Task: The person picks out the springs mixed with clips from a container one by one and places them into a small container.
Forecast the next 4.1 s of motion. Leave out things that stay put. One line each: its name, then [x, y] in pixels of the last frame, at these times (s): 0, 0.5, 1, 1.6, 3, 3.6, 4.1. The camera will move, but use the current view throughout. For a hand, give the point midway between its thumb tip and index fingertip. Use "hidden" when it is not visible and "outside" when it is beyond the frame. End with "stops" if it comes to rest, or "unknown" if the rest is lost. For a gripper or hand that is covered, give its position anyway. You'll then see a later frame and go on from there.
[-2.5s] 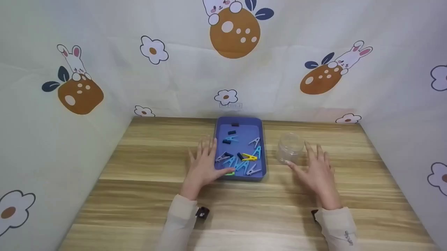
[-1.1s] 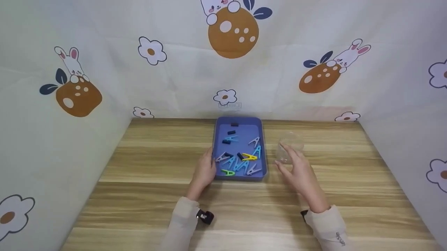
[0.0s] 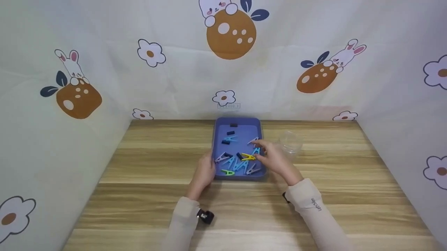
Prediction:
small black binder clip: [239, 155] [239, 155] [239, 155] [238, 154] [237, 149] [241, 146] [244, 146]
right hand: [250, 151] [242, 155] [240, 156] [237, 159] [237, 153] [241, 151] [244, 151]

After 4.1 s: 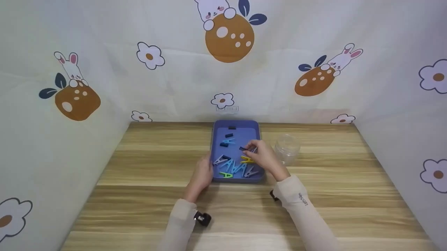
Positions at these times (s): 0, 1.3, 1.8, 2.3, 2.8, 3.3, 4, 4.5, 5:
small black binder clip: [242, 149] [259, 147] [264, 146] [271, 144] [278, 143] [283, 143] [286, 144] [287, 144] [275, 157]
right hand: [242, 154] [257, 151] [264, 151] [271, 149] [277, 148] [282, 148] [286, 149] stops

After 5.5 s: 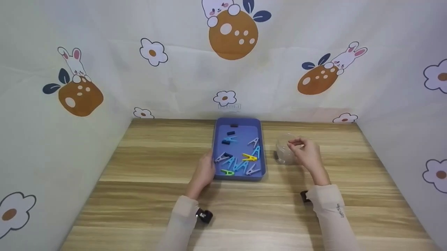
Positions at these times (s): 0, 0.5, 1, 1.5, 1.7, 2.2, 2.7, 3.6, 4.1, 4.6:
right hand: [286, 145] [278, 142] [268, 144] [260, 146] [258, 146] [250, 147] [243, 149] [232, 153] [228, 156] [229, 156]

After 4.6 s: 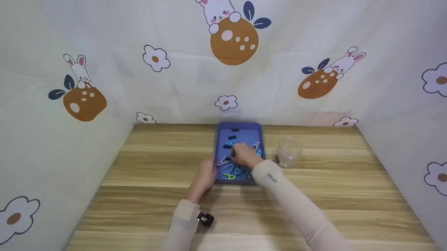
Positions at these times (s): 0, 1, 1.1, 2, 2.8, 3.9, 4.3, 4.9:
small black binder clip: [229, 158] [227, 159] [227, 158] [228, 151] [232, 147] [244, 145] [250, 145] [255, 144]
right hand: [230, 160] [226, 159] [226, 157] [227, 153] [233, 149] [244, 147] [249, 148] [256, 147]

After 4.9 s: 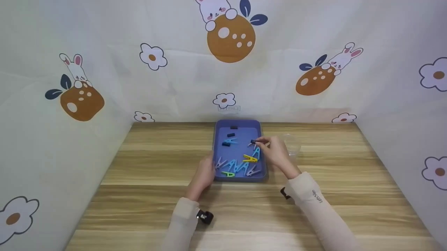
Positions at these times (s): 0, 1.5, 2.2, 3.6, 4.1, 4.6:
small black binder clip: [254, 142] [270, 139] [278, 139] [286, 145] [283, 150] [283, 150]
right hand: [254, 144] [271, 142] [279, 142] [287, 148] stops

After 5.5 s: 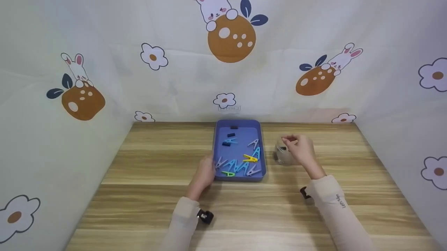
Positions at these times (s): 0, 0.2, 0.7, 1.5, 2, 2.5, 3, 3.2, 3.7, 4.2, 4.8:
right hand: [281, 140] [277, 140] [269, 139] [260, 139] [254, 139] [250, 141] [246, 141] [244, 141] [240, 141] [238, 141] [235, 141]

